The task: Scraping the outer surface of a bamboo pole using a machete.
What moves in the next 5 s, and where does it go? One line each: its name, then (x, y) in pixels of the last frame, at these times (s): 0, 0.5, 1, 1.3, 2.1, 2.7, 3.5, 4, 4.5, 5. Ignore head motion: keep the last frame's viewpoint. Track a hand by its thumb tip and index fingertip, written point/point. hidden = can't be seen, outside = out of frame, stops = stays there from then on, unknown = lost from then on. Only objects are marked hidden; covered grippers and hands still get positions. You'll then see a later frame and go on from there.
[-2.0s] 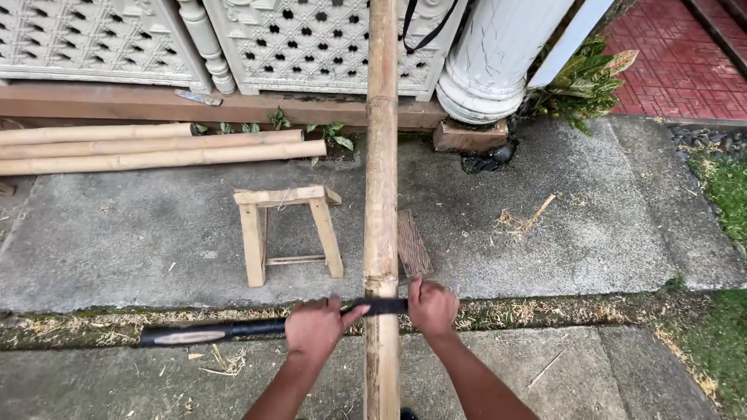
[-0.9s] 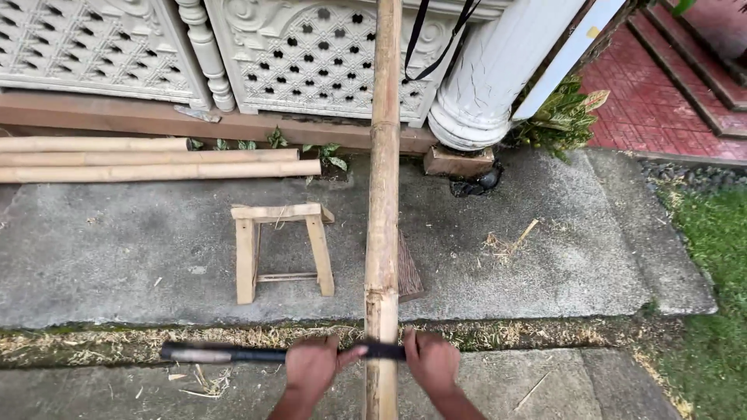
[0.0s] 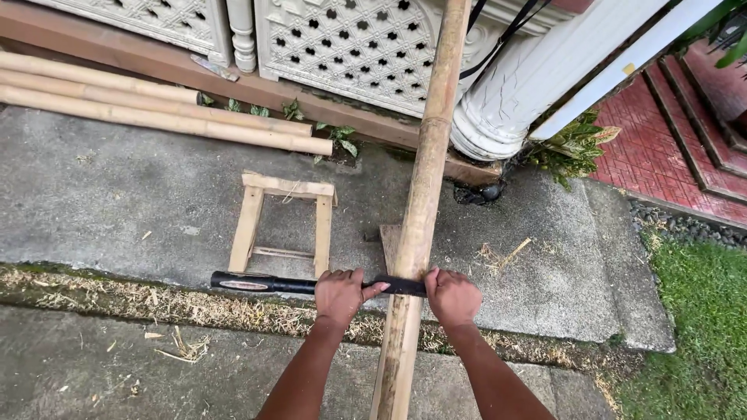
machete with long black handle: (333, 288) (327, 310) (322, 325) (319, 335) outside (331, 291) outside (318, 354) (305, 414) outside
left hand: (385, 288)/(355, 285) (377, 311)/(349, 308) outside (373, 332)/(343, 338) outside (389, 292)/(359, 289) outside (378, 358)/(343, 361) (369, 417)/(335, 407) outside
right hand: (435, 267)/(439, 287) (428, 292)/(434, 316) outside (425, 310)/(430, 333) (420, 412)/outside (438, 271)/(443, 291) outside (432, 338)/(435, 364) (427, 398)/outside outside

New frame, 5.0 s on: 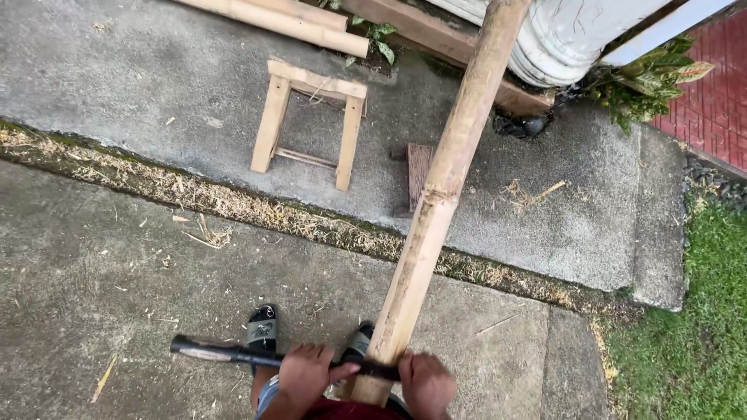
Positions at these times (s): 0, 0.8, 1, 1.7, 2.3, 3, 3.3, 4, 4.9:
machete with long black handle: (296, 364) (307, 339) (306, 340) (306, 350) (303, 353) (301, 364) (309, 328) (308, 332) (294, 382)
left hand: (357, 371)/(327, 360) (372, 346)/(341, 333) (370, 347)/(339, 337) (365, 356)/(338, 337) (364, 361)/(333, 350) (364, 376)/(333, 365) (372, 350)/(339, 340) (373, 344)/(341, 337) (349, 375)/(325, 358)
right hand: (413, 347)/(414, 367) (430, 332)/(430, 349) (428, 332)/(427, 351) (422, 348)/(424, 360) (420, 343)/(422, 357) (420, 359)/(420, 373) (426, 336)/(427, 352) (424, 329)/(425, 339) (408, 355)/(412, 373)

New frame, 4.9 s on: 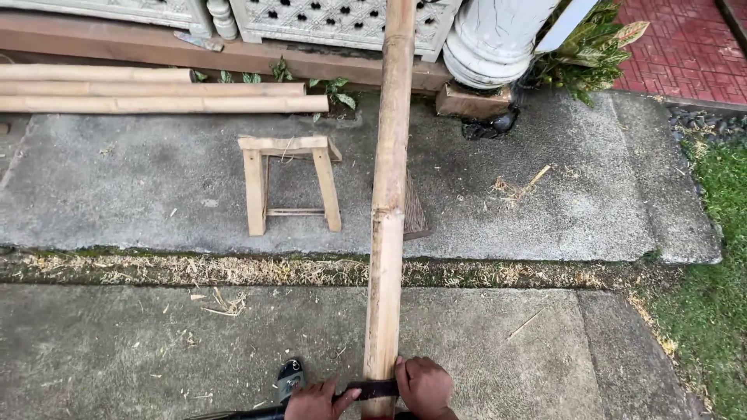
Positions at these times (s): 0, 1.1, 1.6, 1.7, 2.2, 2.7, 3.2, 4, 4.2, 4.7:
machete with long black handle: (298, 408) (335, 345) (317, 301) (309, 303) (304, 301) (310, 208) (312, 218) (309, 237) (309, 217) (307, 246)
long thick bamboo pole: (391, 157) (413, 155) (410, 152) (409, 151) (404, 146) stops
left hand: (354, 394)/(330, 382) (393, 365)/(378, 354) unknown
right hand: (400, 359)/(408, 377) (445, 305)/(445, 329) (424, 252)/(428, 276) (421, 258)/(425, 283) (411, 254)/(420, 278) (424, 173)/(426, 199) (426, 179)/(430, 205) (434, 206)/(434, 232) (435, 204)/(432, 228) (436, 215)/(431, 236)

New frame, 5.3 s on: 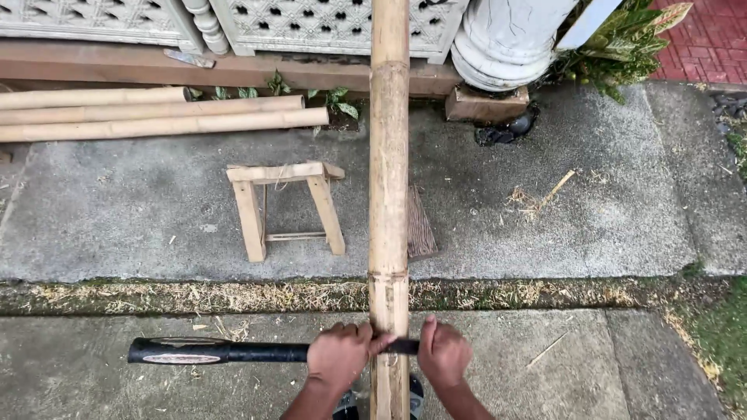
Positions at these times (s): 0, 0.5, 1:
machete with long black handle: (287, 352) (285, 354) (279, 282)
left hand: (388, 337)/(356, 336) (385, 340)/(351, 338) (383, 270)/(349, 274)
right hand: (432, 313)/(428, 341) (428, 312)/(426, 337) (425, 246)/(423, 272)

